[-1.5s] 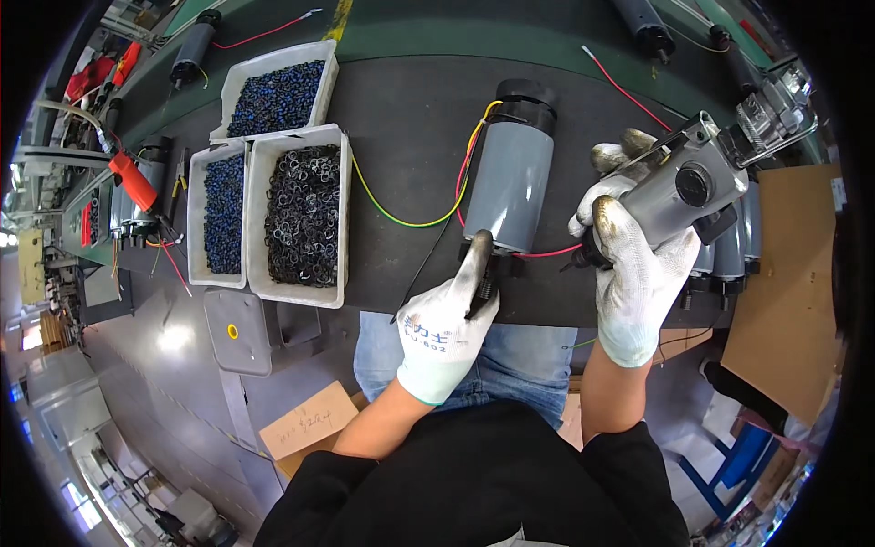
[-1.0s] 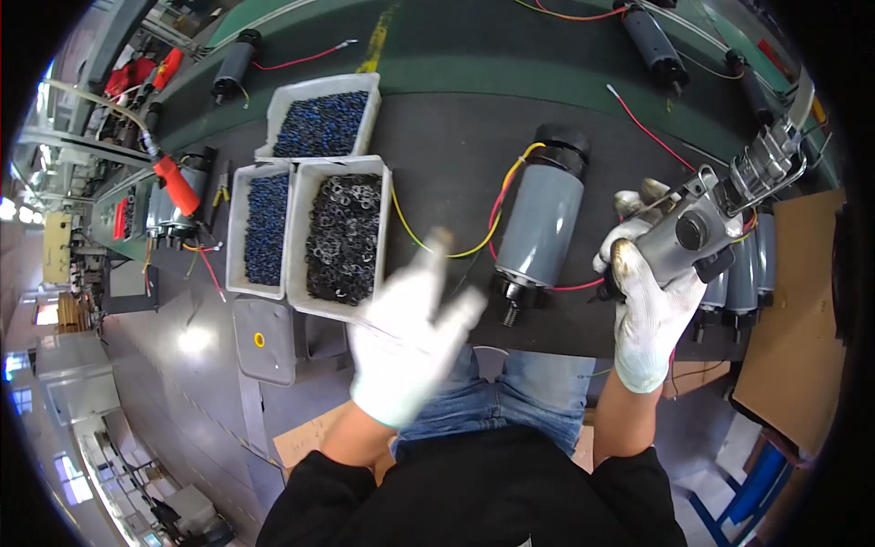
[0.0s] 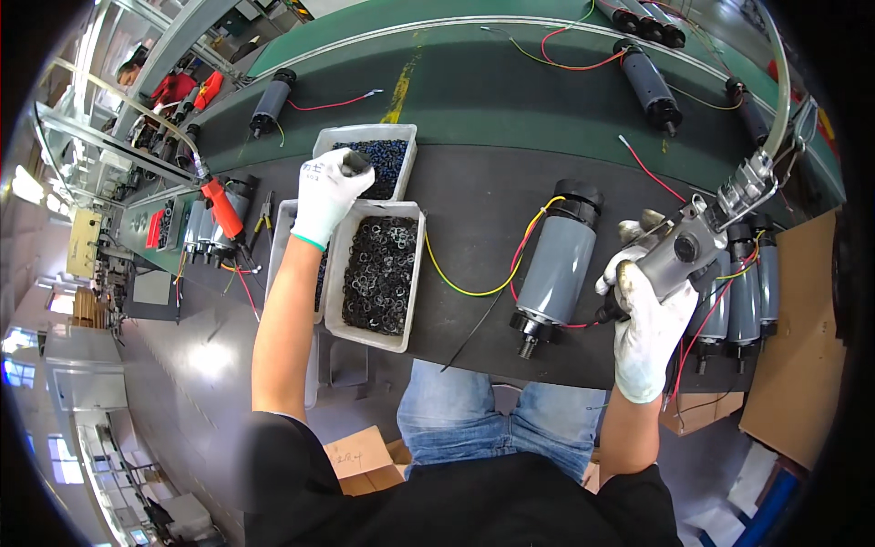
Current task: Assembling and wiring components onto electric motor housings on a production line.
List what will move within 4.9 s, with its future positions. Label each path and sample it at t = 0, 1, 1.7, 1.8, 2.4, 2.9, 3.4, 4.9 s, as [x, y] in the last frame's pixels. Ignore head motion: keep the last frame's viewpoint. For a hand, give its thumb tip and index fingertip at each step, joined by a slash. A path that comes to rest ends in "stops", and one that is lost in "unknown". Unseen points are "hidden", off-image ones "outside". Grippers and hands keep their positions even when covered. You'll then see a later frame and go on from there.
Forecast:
silver pneumatic screwdriver: [677, 254] [678, 260] [707, 327] [704, 327] [688, 313] [659, 339] [605, 366] [685, 334]
left hand: [370, 169]/[361, 164] [350, 166]/[346, 151] [502, 353]/[486, 328] [505, 366]/[486, 341] [518, 379]/[494, 357] [537, 362]/[511, 310] [543, 365]/[521, 310] [315, 274]/[311, 268]
right hand: [625, 264]/[645, 215] [626, 258]/[646, 198] [727, 339]/[737, 214] [726, 336]/[734, 213] [701, 321]/[710, 202] [643, 355]/[662, 250] [549, 364]/[594, 282] [683, 319]/[693, 245]

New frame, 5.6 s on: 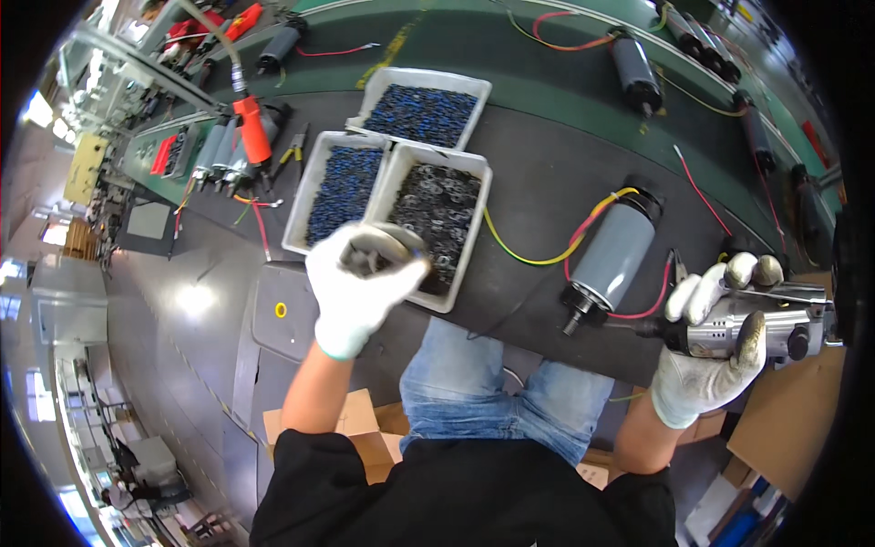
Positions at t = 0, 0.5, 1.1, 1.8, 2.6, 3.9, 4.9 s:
silver pneumatic screwdriver: [745, 332] [739, 370] [729, 368] [732, 368] [702, 354] [765, 329] [739, 212]
left hand: [421, 258]/[402, 255] [576, 357]/[561, 326] [572, 359]/[564, 332] [581, 373]/[573, 347] [559, 315]/[550, 280] [525, 324]/[518, 277] [397, 238]/[394, 229]
right hand: [755, 325]/[764, 245] [769, 393]/[790, 274] [751, 400]/[780, 282] [759, 387]/[780, 275] [679, 354]/[709, 280] [772, 299]/[793, 254] [711, 207]/[716, 190]

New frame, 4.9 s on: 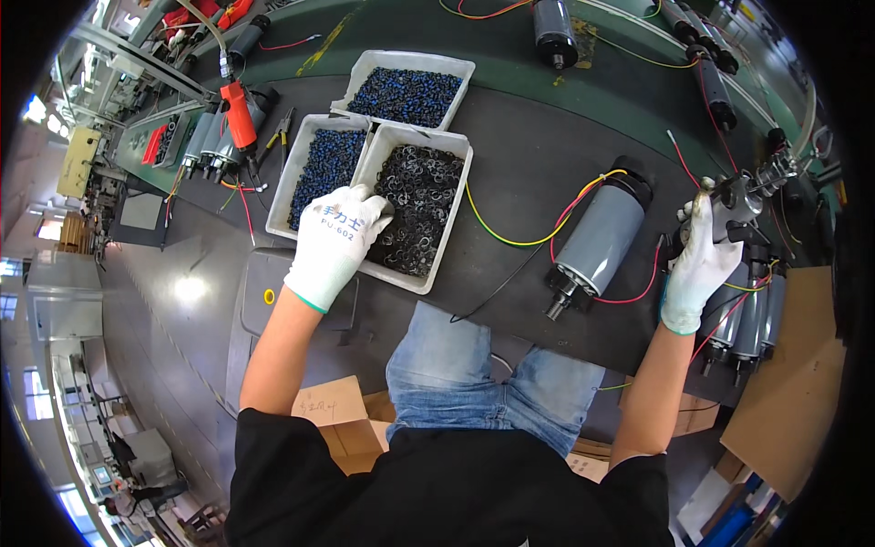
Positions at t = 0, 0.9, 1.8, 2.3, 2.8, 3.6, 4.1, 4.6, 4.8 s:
silver pneumatic screwdriver: [736, 202] [722, 200] [715, 197] [717, 198] [715, 191] [697, 188] stops
blue-handled pliers: hidden hidden hidden hidden hidden [676, 274] [622, 344] stops
left hand: [384, 220]/[381, 211] [372, 202]/[370, 202] [377, 208]/[369, 200] [374, 206]/[361, 194] [401, 214]/[400, 201] [533, 317]/[534, 319] [588, 323]/[590, 322] stops
right hand: [707, 194]/[712, 178] [681, 196]/[701, 181] [676, 203]/[696, 182] [677, 203]/[697, 183] [675, 200]/[691, 184] [667, 297]/[685, 289] [625, 359]/[633, 349] [616, 366]/[625, 354] [610, 361]/[626, 353]

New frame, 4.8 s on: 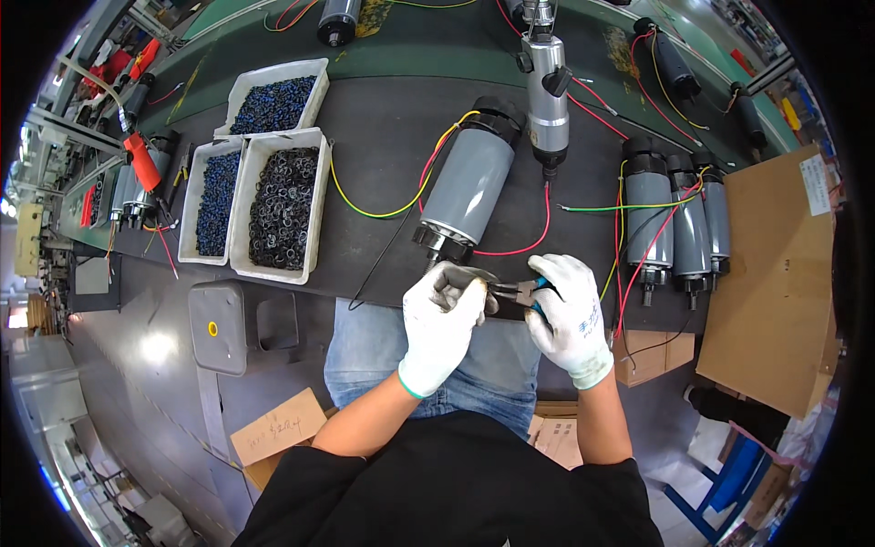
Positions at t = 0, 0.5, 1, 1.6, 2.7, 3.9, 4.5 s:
grey cylindrical motor with wires: [468, 183] [468, 183] [433, 174] [425, 262] [432, 264] [176, 78] [173, 78]
grey cylindrical motor with wires: [339, 19] [339, 19] [339, 19] [339, 19] [339, 19] [339, 19] outside
blue-handled pliers: [529, 294] [535, 304] [555, 283] [518, 240] [519, 257] [498, 236] [491, 233]
left hand: [479, 280]/[482, 282] [481, 301]/[471, 290] [461, 162]/[423, 89] [455, 301]/[360, 191] [469, 303]/[371, 190] [221, 38]/[206, 33] [373, 37]/outside
right hand: [529, 314]/[541, 302] [526, 322]/[543, 307] [531, 294]/[548, 280] [572, 297]/[596, 249] [573, 322]/[590, 276] [502, 258]/[512, 241] [483, 259]/[501, 243]

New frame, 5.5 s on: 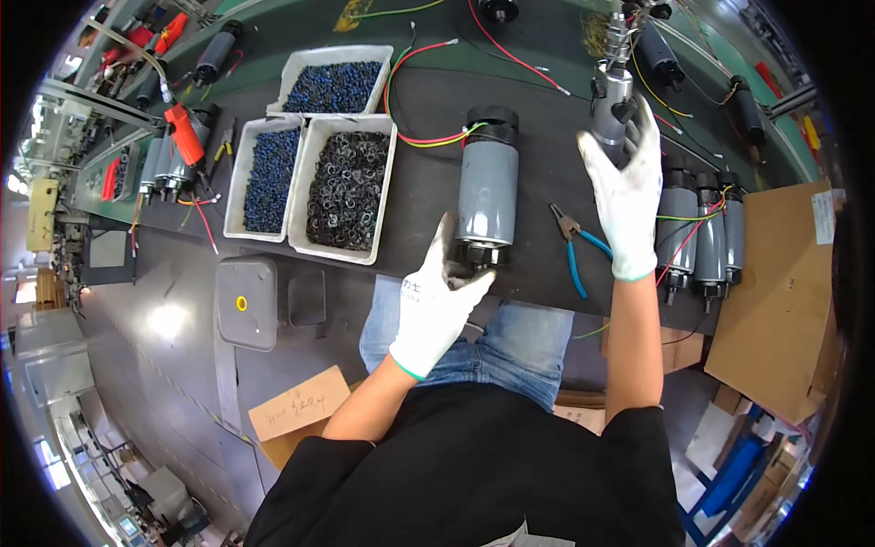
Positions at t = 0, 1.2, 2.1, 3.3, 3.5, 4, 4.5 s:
silver pneumatic screwdriver: [612, 107] [682, 174] [703, 201] [644, 256] [575, 264] [527, 266] [534, 263]
left hand: [486, 271]/[442, 219] [356, 97]/[350, 83] [361, 100]/[355, 90] [490, 286]/[477, 256] [493, 290]/[464, 229] [499, 287]/[467, 219] [505, 284]/[468, 219]
right hand: [594, 135]/[637, 108] [635, 151]/[651, 126] [671, 166]/[692, 134] [602, 238]/[640, 177] [536, 249]/[569, 199] [507, 253]/[536, 205] [508, 246]/[530, 209]

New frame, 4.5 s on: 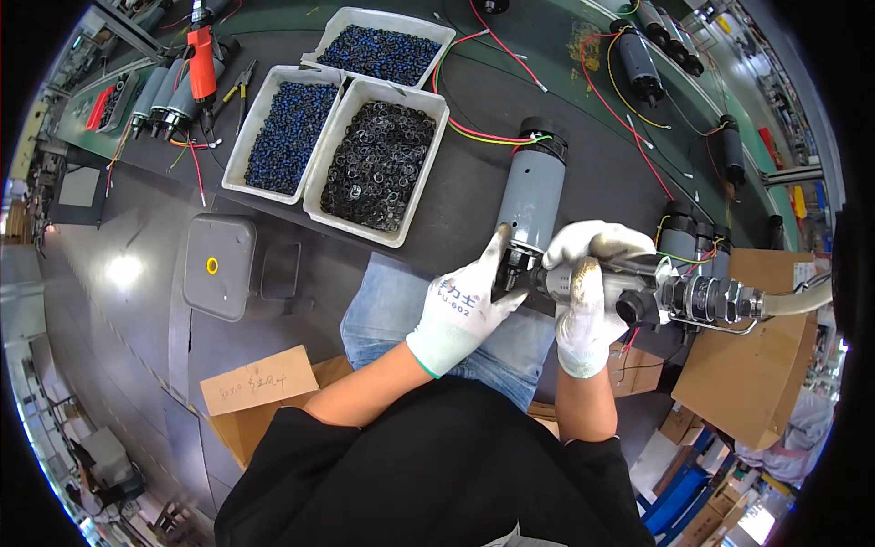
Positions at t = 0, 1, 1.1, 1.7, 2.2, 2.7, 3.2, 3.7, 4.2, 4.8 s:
silver pneumatic screwdriver: [615, 287] [689, 329] [685, 323] [702, 325] [728, 354] [720, 362] [704, 357] [691, 364] [696, 373] [688, 361]
left hand: [521, 293]/[501, 223] [322, 141]/[314, 125] [296, 133]/[292, 119] [332, 160]/[332, 149] [510, 312]/[488, 287] [519, 328]/[498, 305] [520, 327]/[501, 310] [517, 327]/[504, 309] [513, 341]/[496, 318] [504, 352]/[484, 325]
right hand: [574, 263]/[597, 233] [690, 320]/[708, 275] [684, 314]/[702, 269] [720, 325]/[729, 275] [762, 381]/[779, 311] [744, 392]/[765, 320] [726, 385]/[749, 303] [713, 395]/[743, 321] [727, 410]/[738, 344] [727, 375]/[740, 308]

